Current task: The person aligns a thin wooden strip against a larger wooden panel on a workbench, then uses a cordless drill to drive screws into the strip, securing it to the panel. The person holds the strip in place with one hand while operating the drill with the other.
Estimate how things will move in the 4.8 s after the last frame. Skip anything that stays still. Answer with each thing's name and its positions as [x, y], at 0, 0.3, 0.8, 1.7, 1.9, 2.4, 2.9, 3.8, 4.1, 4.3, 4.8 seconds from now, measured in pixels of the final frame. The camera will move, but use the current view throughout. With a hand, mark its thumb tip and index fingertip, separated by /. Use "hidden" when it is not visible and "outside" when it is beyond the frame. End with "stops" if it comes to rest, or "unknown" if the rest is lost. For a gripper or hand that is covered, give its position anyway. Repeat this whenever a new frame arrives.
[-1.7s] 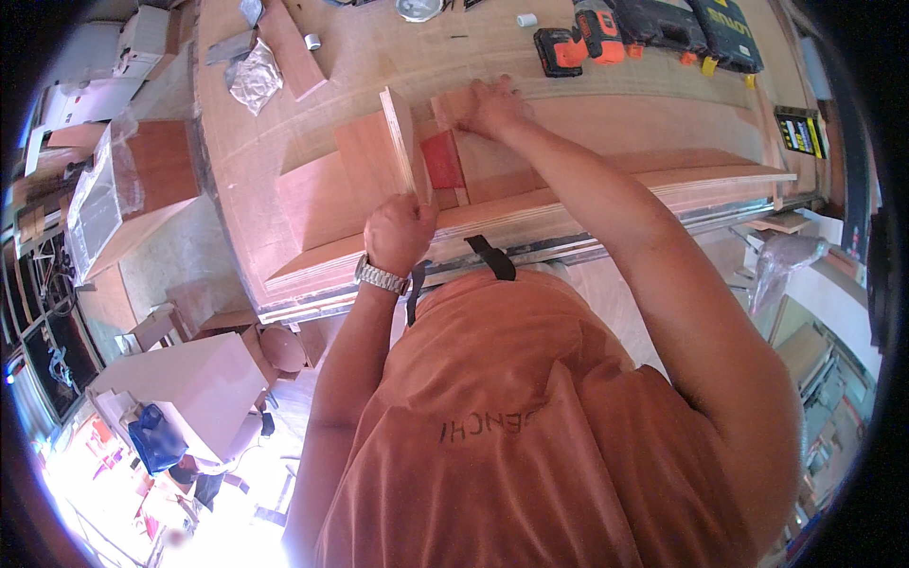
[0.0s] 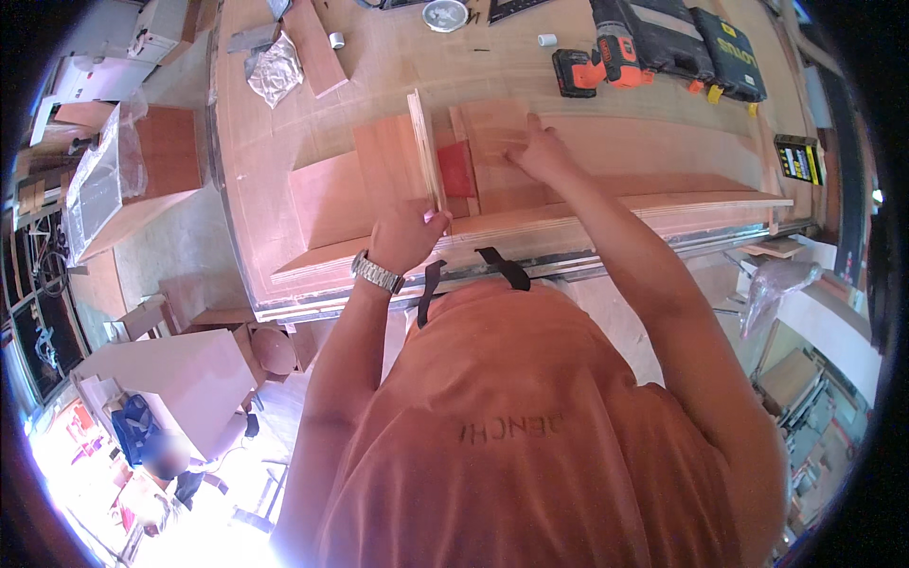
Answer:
left hand: [447, 214]/[431, 224] [437, 216]/[425, 220] [441, 256]/[437, 237] [446, 255]/[454, 216] [447, 255]/[453, 216] [444, 238]/[451, 219] [444, 235]/[450, 213] [445, 234]/[450, 212] [441, 232]/[447, 211] [441, 233]/[446, 209] [440, 230]/[440, 207]
right hand: [507, 152]/[535, 116] [502, 177]/[503, 156] [501, 259]/[495, 228] [498, 247]/[490, 227] [497, 247]/[490, 227] [495, 241]/[490, 228] [499, 249]/[489, 226] [498, 244]/[489, 227] stops

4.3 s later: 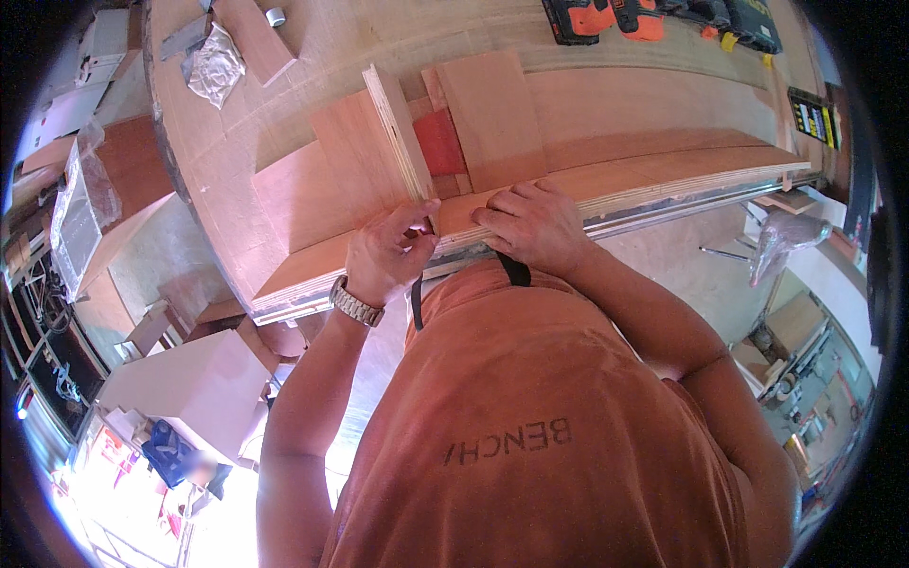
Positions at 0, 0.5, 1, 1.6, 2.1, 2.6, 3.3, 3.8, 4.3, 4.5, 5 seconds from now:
orange and black cordless drill: [619, 17] [619, 17] [619, 17] [619, 17] [619, 17] [619, 17] [630, 4] [827, 353] [663, 349] [632, 365] [652, 353]
small thick plywood divider: [399, 141] [398, 137] [395, 132] [399, 134] [397, 133] [398, 121] [395, 124] [397, 116] [399, 143] stops
left hand: [429, 235]/[432, 207] [427, 228]/[424, 201] [424, 215]/[425, 199] [430, 226]/[428, 200] [432, 218]/[433, 195] [429, 200]/[430, 176] [426, 204]/[426, 173] [436, 195]/[434, 160] [616, 356]/[614, 295] [676, 365]/[672, 323] [680, 337]/[672, 323]
right hand: [492, 237]/[483, 221] [490, 233]/[483, 212] [476, 207]/[480, 182] outside outside outside outside [855, 306]/[861, 232] [657, 365]/[677, 337] [625, 372]/[651, 338] [681, 328]/[670, 324]

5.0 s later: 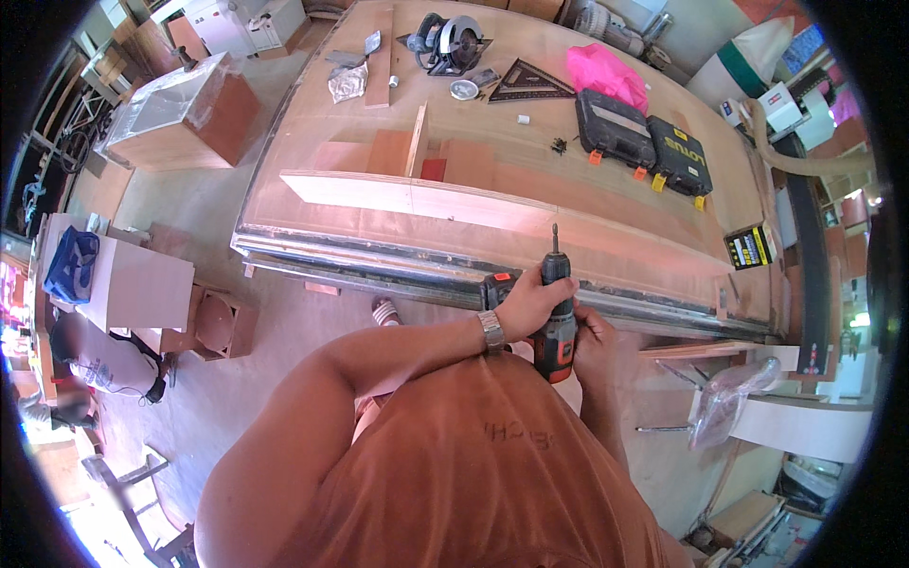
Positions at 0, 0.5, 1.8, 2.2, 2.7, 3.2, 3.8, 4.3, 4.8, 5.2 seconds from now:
orange and black cordless drill: [551, 321] [570, 342] [583, 350] [584, 320] [581, 290] [475, 293] [474, 337] [410, 336] [388, 305] [383, 294]
small black screw: hidden hidden [638, 268] [616, 220] [576, 142] [499, 144] [501, 211] [443, 234] [415, 216] [410, 206]
left hand: [572, 278]/[566, 284] [581, 284]/[581, 284] [597, 299]/[595, 288] [582, 264]/[586, 257] [580, 227]/[586, 233] [484, 248]/[512, 249] [400, 163]/[407, 161] [419, 173]/[430, 173] [414, 179]/[420, 183] [413, 179]/[418, 181]
right hand: [585, 324]/[572, 314] [640, 289]/[633, 284] [598, 253]/[617, 201] [593, 325]/[606, 287] [519, 332]/[550, 303] [451, 356]/[506, 315] [459, 358]/[469, 323] [392, 353]/[417, 331] [380, 319]/[396, 300] [373, 303]/[386, 287]

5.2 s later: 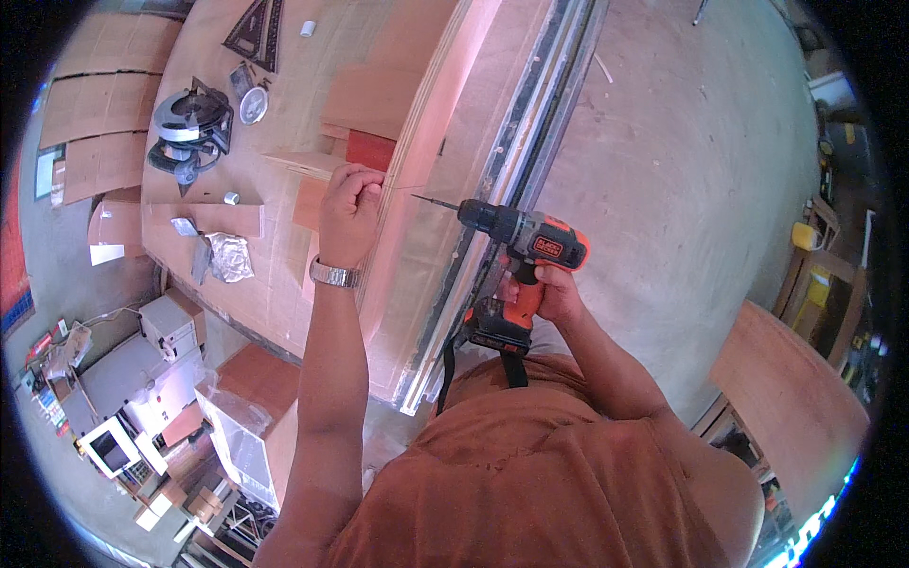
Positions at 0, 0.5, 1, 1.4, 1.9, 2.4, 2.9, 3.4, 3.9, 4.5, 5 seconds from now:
orange and black cordless drill: [528, 256] [518, 252] [519, 252] [527, 257] [536, 258] [547, 266] [547, 260] [553, 258] [551, 256] stops
small black screw: [422, 197] [412, 197] [416, 199] [435, 210] [470, 230] hidden hidden hidden hidden hidden hidden
left hand: [373, 185]/[378, 178] [371, 184]/[374, 179] [372, 186]/[375, 179] [380, 192]/[382, 182] [391, 200]/[389, 188] [396, 202]/[386, 188] [402, 202]/[379, 177] [405, 201]/[385, 175] [403, 199]/[383, 169] [402, 211]/[380, 175] [398, 211]/[382, 175]
right hand: [539, 272]/[515, 247] [528, 270]/[505, 245] [529, 269]/[502, 251] [541, 281]/[512, 258] [554, 283]/[525, 264] [562, 290]/[531, 275] [561, 288]/[529, 274] [570, 289]/[533, 275] [565, 284]/[532, 271] stops

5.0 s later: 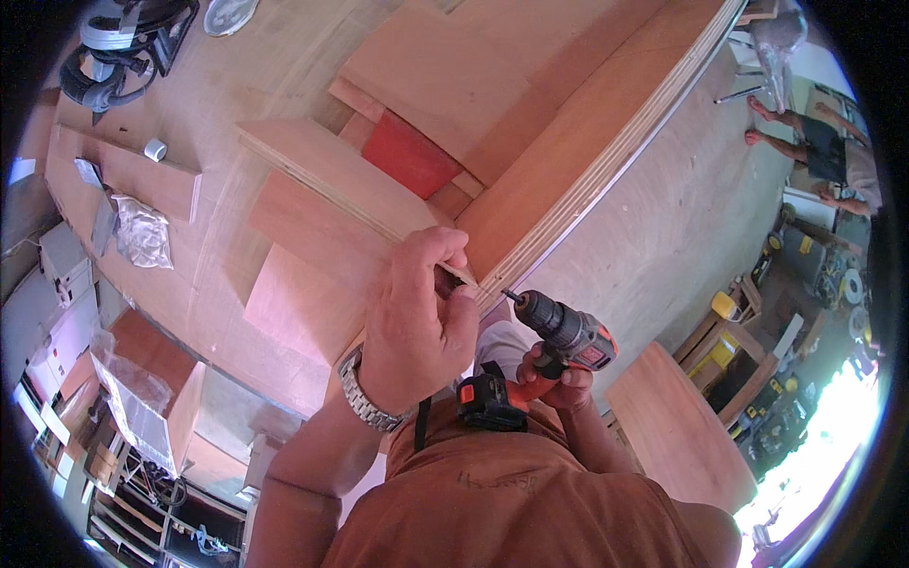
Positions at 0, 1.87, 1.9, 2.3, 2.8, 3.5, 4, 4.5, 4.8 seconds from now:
small thick plywood divider: [349, 183] [344, 189] [342, 188] [338, 170] [334, 163] [328, 165] [330, 157] [329, 156] [333, 172]
left hand: [457, 292]/[453, 235] [442, 274]/[462, 227] [444, 271]/[464, 226] [457, 270]/[441, 256] [436, 261]/[426, 264] [447, 267]/[440, 270] [443, 265]/[454, 253] [444, 263]/[439, 259] [439, 270]/[435, 260]

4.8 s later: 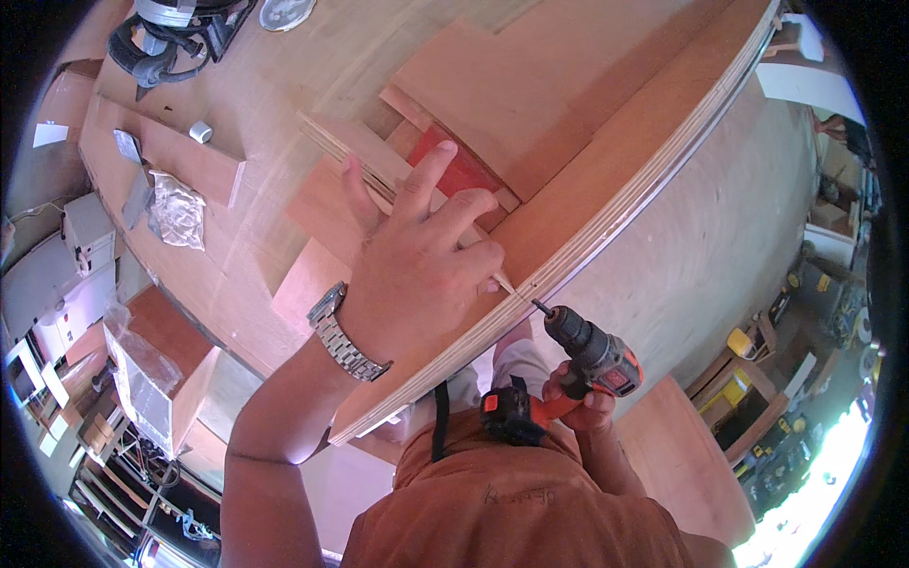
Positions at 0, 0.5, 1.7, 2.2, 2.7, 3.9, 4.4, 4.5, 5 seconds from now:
left hand: [476, 276]/[473, 266] [485, 269]/[477, 272] [512, 294]/[491, 272] [484, 278]/[486, 263] [482, 276]/[484, 263] [495, 276]/[496, 280] [490, 272]/[512, 226] [491, 279]/[510, 224] [511, 299]/[501, 260]

